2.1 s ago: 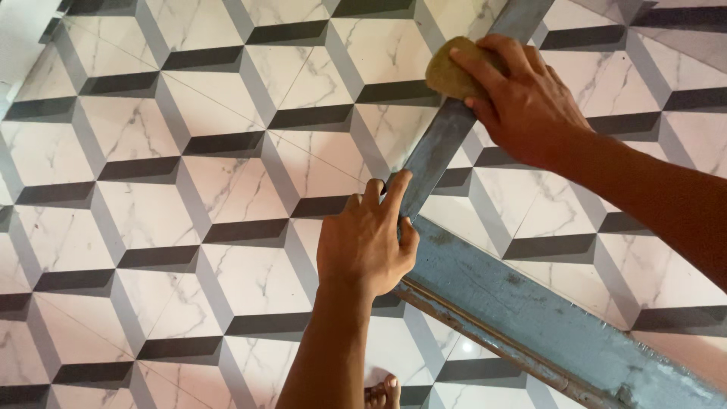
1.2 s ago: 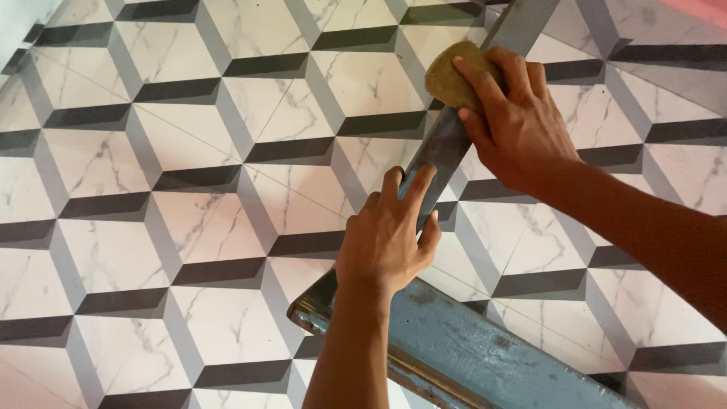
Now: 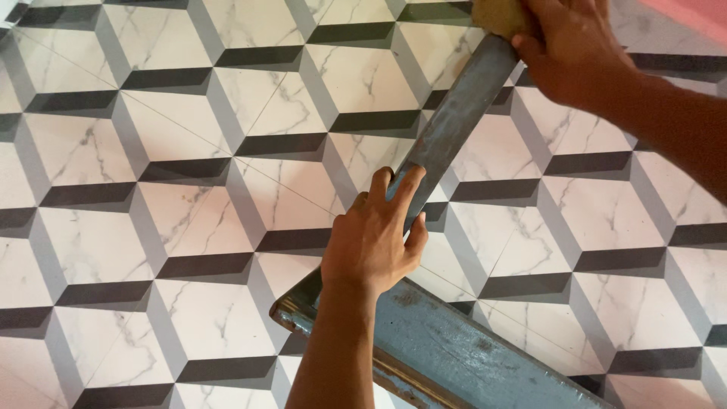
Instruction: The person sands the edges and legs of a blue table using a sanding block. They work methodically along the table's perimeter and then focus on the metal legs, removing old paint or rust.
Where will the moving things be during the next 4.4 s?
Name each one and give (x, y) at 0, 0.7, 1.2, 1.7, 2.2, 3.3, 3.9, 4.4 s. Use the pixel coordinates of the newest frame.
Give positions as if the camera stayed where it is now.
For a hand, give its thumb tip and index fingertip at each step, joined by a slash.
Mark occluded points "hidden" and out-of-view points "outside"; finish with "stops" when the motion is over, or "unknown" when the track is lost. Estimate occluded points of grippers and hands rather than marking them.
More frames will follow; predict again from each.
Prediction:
olive-brown sanding block: (500, 14) (431, 140) (499, 29) (474, 66) (435, 130) (438, 110) (448, 104) (485, 49)
right hand: (516, 40)/outside (441, 182)/(426, 130) (502, 65)/(501, 6) (473, 110)/(476, 55) (445, 166)/(434, 115) (447, 152)/(445, 96) (457, 140)/(450, 85) (488, 92)/(488, 35)

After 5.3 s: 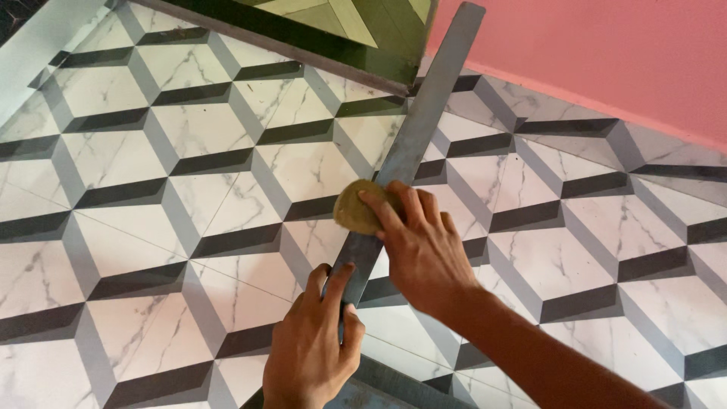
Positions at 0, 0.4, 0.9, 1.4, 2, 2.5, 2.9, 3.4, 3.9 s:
olive-brown sanding block: (365, 208) (387, 149) (372, 182) (354, 241) (376, 185) (378, 171) (360, 222) (357, 225) (385, 161)
right hand: (384, 236)/(366, 193) (398, 176)/(385, 136) (386, 214)/(374, 171) (378, 278)/(355, 228) (394, 208)/(370, 167) (390, 200)/(379, 160) (375, 258)/(362, 212) (374, 257)/(358, 210) (394, 190)/(389, 145)

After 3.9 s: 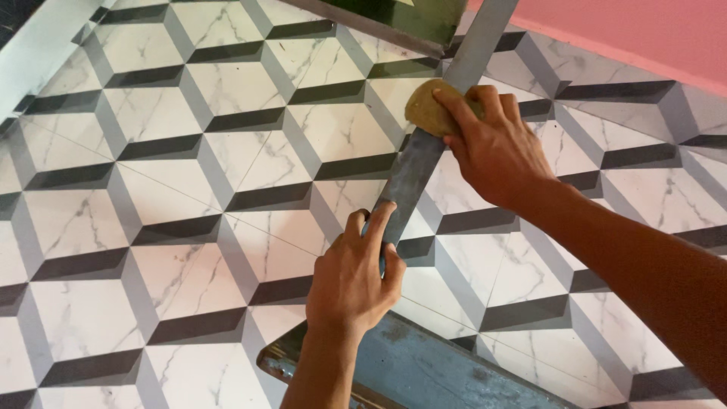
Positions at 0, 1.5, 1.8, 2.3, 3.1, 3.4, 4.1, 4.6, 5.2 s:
olive-brown sanding block: (436, 108) (418, 213) (411, 223) (449, 257) (420, 252) (452, 264) (427, 258) (431, 275) (482, 271)
left hand: (386, 250)/(384, 206) (374, 161)/(379, 135) (386, 184)/(384, 141) (384, 192)/(384, 145) (387, 197)/(386, 148) (388, 194)/(388, 146) (387, 202)/(388, 153) (386, 206)/(387, 156) (389, 190)/(387, 142)
right hand: (445, 139)/(441, 91) (447, 252)/(422, 199) (440, 264)/(405, 211) (485, 298)/(455, 249) (449, 292)/(427, 243) (482, 307)/(462, 258) (423, 282)/(432, 244) (426, 302)/(433, 264) (479, 295)/(490, 259)

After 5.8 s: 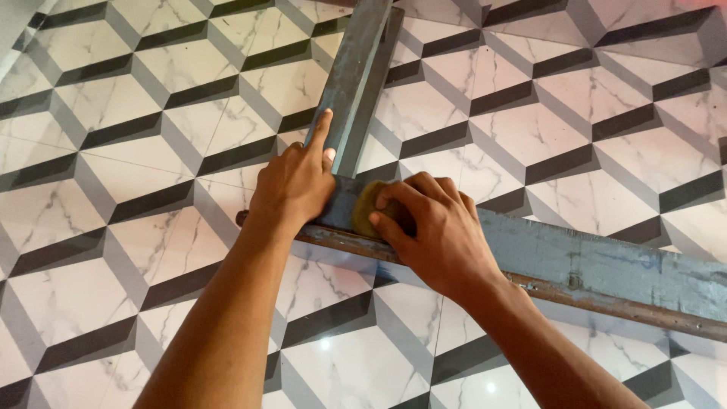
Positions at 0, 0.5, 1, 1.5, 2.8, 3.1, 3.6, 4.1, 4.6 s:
olive-brown sanding block: (381, 210) (486, 231) (414, 216) (440, 229) (403, 214) (460, 230) (387, 210) (391, 215) (480, 228)
right hand: (376, 220)/(384, 204) (495, 238)/(499, 229) (417, 221)/(423, 206) (447, 237)/(443, 210) (402, 212)/(397, 188) (464, 229)/(461, 201) (387, 203)/(383, 176) (392, 208)/(388, 187) (487, 223)/(484, 196)

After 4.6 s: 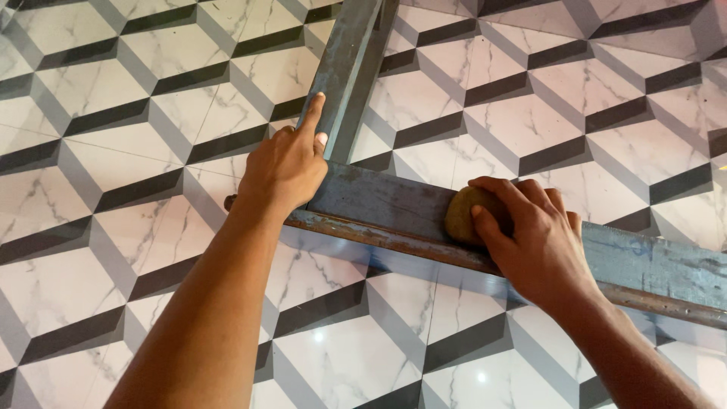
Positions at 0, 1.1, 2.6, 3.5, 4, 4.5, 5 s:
olive-brown sanding block: (473, 216) (415, 200) (444, 214) (398, 195) (429, 209) (438, 204) (387, 192)
left hand: (322, 138)/(315, 95) (319, 142)/(315, 100) (319, 135)/(317, 92) (318, 134)/(314, 92) (319, 137)/(312, 94) (310, 155)/(308, 116) (309, 156)/(310, 127)
right hand: (480, 210)/(477, 184) (421, 188)/(417, 170) (449, 207)/(444, 187) (405, 181)/(396, 162) (438, 198)/(429, 179) (445, 197)/(446, 174) (389, 185)/(391, 162)

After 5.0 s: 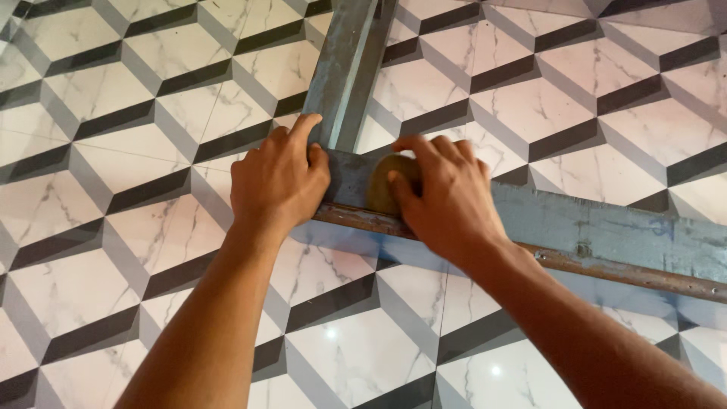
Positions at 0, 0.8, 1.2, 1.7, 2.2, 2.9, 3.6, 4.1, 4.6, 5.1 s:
olive-brown sanding block: (394, 184) (490, 208) (483, 199) (390, 185) (499, 207) (419, 192) (423, 192) (315, 150) (300, 122) (296, 149)
left hand: (314, 149)/(314, 120) (308, 154)/(307, 127) (307, 154)/(306, 126) (310, 158)/(307, 126) (312, 159)/(308, 126) (316, 164)/(310, 127) (257, 166)/(273, 161) (259, 165)/(273, 176) (264, 165)/(274, 153) (254, 162)/(246, 120)
right hand: (397, 176)/(398, 153) (502, 202)/(493, 181) (495, 189)/(495, 172) (362, 197)/(382, 160) (488, 215)/(506, 182) (401, 199)/(403, 166) (433, 212)/(407, 182) (321, 160)/(295, 144) (320, 156)/(281, 110) (321, 178)/(276, 138)

